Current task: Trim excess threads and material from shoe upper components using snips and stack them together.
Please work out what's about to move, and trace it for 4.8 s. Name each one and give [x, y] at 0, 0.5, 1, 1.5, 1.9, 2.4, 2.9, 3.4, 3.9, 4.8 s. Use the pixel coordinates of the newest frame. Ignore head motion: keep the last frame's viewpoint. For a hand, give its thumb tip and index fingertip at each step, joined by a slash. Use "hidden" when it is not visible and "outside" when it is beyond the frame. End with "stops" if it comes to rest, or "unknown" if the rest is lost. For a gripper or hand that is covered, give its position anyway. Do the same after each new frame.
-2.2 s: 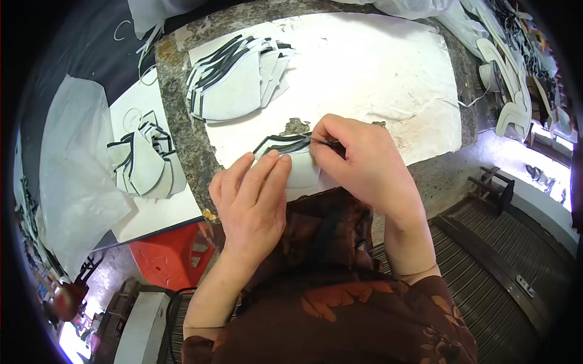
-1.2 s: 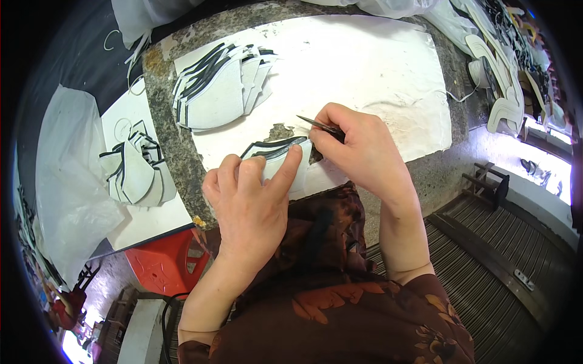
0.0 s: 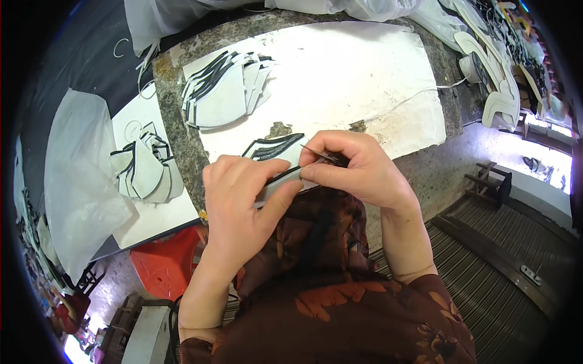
black thread snips: [328, 157] [296, 167] [302, 161] [304, 161] [292, 162] [308, 146] [321, 212] [322, 210] [317, 195] [312, 188]
grey shoe upper piece with black edge: [281, 185] [268, 211] [270, 211] [278, 208] [289, 208] [258, 165] [235, 114] stops
grey shoe upper piece with black edge: [146, 171] [146, 171] [146, 171] [146, 171] [146, 171] [146, 171] [146, 171] [146, 171] [146, 171] [194, 174]
thin white tape strip: [401, 103] [398, 106] [402, 101] [402, 100] [400, 96] [388, 95] [374, 134] [371, 139] [376, 131] [377, 128]
left hand: [287, 184]/[279, 167] [268, 181]/[273, 172] [262, 184]/[274, 168] [270, 175]/[279, 160] [283, 179]/[289, 165] [256, 137]/[255, 116] [307, 192]/[309, 166] [284, 200]/[287, 200] [157, 181]/[130, 173] [169, 199]/[147, 182]
right hand: [308, 173]/[307, 165] [310, 173]/[295, 159] [308, 166]/[300, 155] [302, 170]/[294, 159] [300, 163]/[301, 166] [305, 151]/[296, 152] [316, 215]/[308, 207] [304, 221]/[296, 215] [294, 206]/[295, 204] [289, 201]/[292, 200]

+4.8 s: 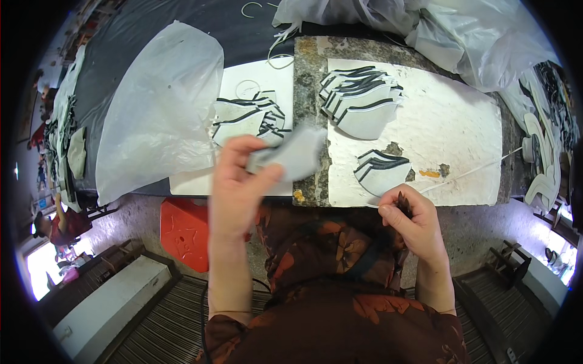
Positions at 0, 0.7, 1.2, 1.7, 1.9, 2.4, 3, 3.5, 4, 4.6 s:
black thread snips: [403, 205] [401, 204] [400, 203] [397, 206] [401, 207] [418, 186] [388, 174] [388, 176] [395, 174] [399, 173]
grey shoe upper piece with black edge: [383, 178] [383, 178] [383, 178] [383, 178] [383, 178] [385, 179] [374, 184] [373, 184] [378, 184] [382, 183]
grey shoe upper piece with black edge: [293, 155] [368, 121] [368, 121] [368, 121] hidden hidden hidden hidden hidden hidden
bunch of grey shoe upper pieces: [239, 127] [246, 145] [247, 156] [339, 138] [357, 114] stops
thin white tape strip: [465, 175] [467, 172] [467, 170] [467, 169] [471, 170] [474, 166] [468, 160] [468, 161] [471, 160] [473, 159]
left hand: [274, 166]/[257, 140] [239, 150]/[219, 126] [232, 171]/[219, 167] [325, 159]/[315, 132] [321, 109]/[307, 80] [358, 203]/[369, 182] [357, 201]/[370, 181] [355, 202]/[367, 183] [359, 196]/[366, 183] [359, 196]/[372, 174]
right hand: [381, 209]/[382, 209] [379, 208]/[381, 209] [378, 207]/[379, 208] [377, 208]/[379, 207] [380, 211]/[381, 208] [399, 182]/[398, 186] [378, 172]/[382, 176] [380, 174]/[383, 176] [386, 174]/[390, 175] [395, 171]/[397, 172]

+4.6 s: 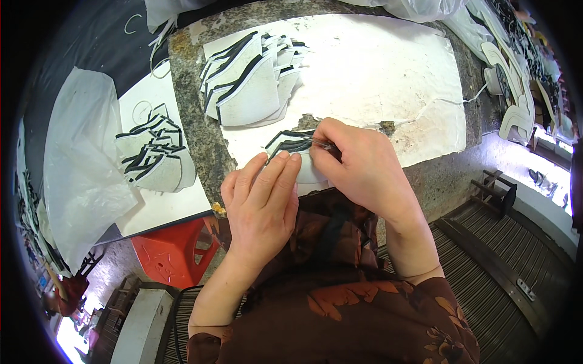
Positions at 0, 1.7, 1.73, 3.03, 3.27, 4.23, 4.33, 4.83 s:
black thread snips: [328, 147] [348, 145] [348, 150] [352, 126] [348, 128] [369, 153] [374, 161] [353, 161]
grey shoe upper piece with black edge: [305, 167] [313, 163] [313, 163] [308, 160] [307, 159] [324, 208] [320, 213] [327, 211]
thin white tape strip: [424, 107] [426, 98] [426, 98] [418, 99] [416, 99] [445, 109] stops
left hand: [288, 185]/[294, 158] [295, 186]/[301, 157] [295, 186]/[301, 157] [298, 183]/[323, 144] [301, 181]/[322, 144] [326, 178]/[316, 179] [322, 176]/[315, 178] [324, 171]/[328, 159]
right hand: [321, 146]/[326, 146] [341, 148]/[342, 137] [341, 149]/[341, 138] [346, 129]/[352, 127] [342, 131]/[349, 129] [348, 163]/[342, 159] [360, 167]/[348, 159] [353, 167]/[343, 156]

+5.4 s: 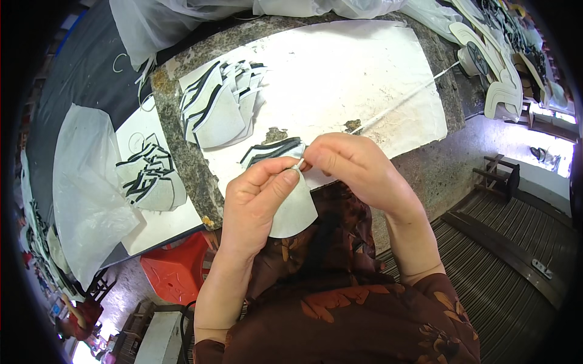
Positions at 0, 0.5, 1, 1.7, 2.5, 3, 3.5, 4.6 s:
black thread snips: [305, 157] [315, 155] [301, 129] [289, 220] [296, 177] [289, 162] [286, 163] [298, 158]
grey shoe upper piece with black edge: [293, 209] [294, 210] [214, 125] stops
grey shoe upper piece with black edge: [276, 154] [276, 154] [276, 154] [276, 154] [271, 169] [267, 176] [267, 177] [277, 175]
thin white tape strip: [405, 99] [400, 97] [390, 89] [378, 123] [368, 111] [374, 107] [374, 106] [381, 102]
left hand: [292, 174]/[298, 161] [297, 191]/[281, 143] [222, 126]/[212, 121] [266, 188]/[267, 179] [270, 202]/[269, 183] [268, 200]/[269, 183] [266, 200]/[269, 184] [267, 193]/[265, 171]
right hand: [313, 150]/[307, 162] [294, 172]/[297, 173] [286, 141]/[276, 140] [291, 221]/[278, 213] [276, 188]/[281, 183] [276, 164]/[284, 160] [276, 167]/[281, 161] [292, 161]/[297, 158]

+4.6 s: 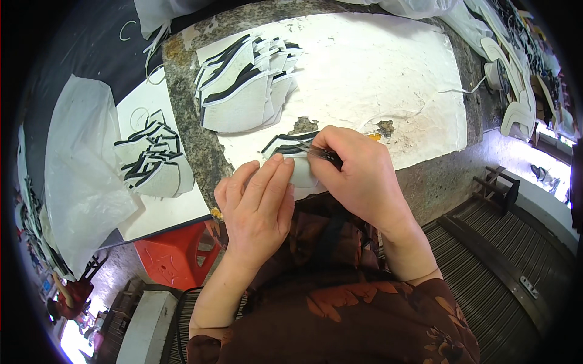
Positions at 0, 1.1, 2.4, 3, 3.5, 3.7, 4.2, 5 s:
black thread snips: [324, 154] [341, 143] [343, 145] [348, 135] [355, 134] [366, 127] [359, 145] [350, 150]
grey shoe upper piece with black edge: [301, 170] [310, 167] [311, 167] [304, 163] [311, 161] [312, 164] [313, 170] [298, 181]
thin white tape strip: [419, 109] [430, 101] [427, 94] [423, 97] [421, 95] [424, 98] [435, 99] [440, 106]
left hand: [285, 187]/[287, 164] [295, 187]/[298, 159] [295, 189]/[297, 160] [298, 186]/[313, 152] [296, 185]/[295, 145] [298, 184]/[294, 148] [302, 183]/[295, 168] [287, 171]/[284, 168]
right hand: [318, 156]/[323, 154] [334, 145]/[337, 140] [337, 148]/[338, 139] [343, 138]/[347, 132] [342, 134]/[345, 132] [345, 136]/[344, 131] [341, 162]/[331, 139] [331, 169]/[332, 160]

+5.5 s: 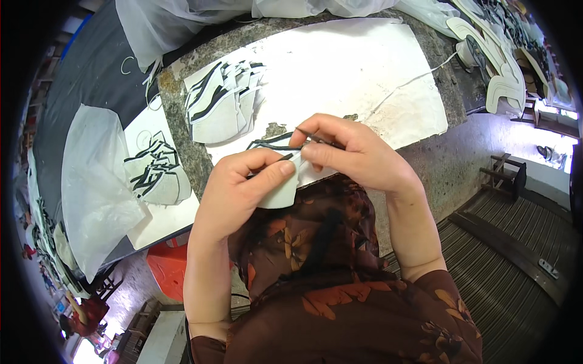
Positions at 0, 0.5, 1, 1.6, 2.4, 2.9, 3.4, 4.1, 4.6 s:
black thread snips: [321, 141] [297, 147] [278, 151] [281, 133] hidden hidden [321, 184] [315, 199] [313, 169]
grey shoe upper piece with black edge: [280, 185] [266, 199] [273, 198] [274, 196] [222, 128] stops
grey shoe upper piece with black edge: [273, 147] [273, 147] [273, 147] [273, 147] [273, 147] [273, 147] [273, 147] [284, 166] [280, 171]
thin white tape strip: [401, 86] [398, 84] [395, 88] [392, 86] [404, 79] [416, 91] [415, 102] [376, 124] [385, 117]
left hand: [285, 166]/[284, 166] [265, 172]/[274, 159] [268, 172]/[272, 155] [266, 172]/[268, 153] [217, 123]/[202, 95] [261, 165]/[261, 169] [272, 191]/[272, 186] [274, 189]/[265, 156] [275, 201]/[270, 184]
right hand: [304, 158]/[300, 152] [305, 156]/[293, 145] [291, 148]/[285, 155] [284, 144]/[286, 161] [289, 160]/[283, 169] [278, 200]/[275, 195] [302, 197]/[302, 187] [292, 215]/[294, 208] [291, 179]/[296, 179]

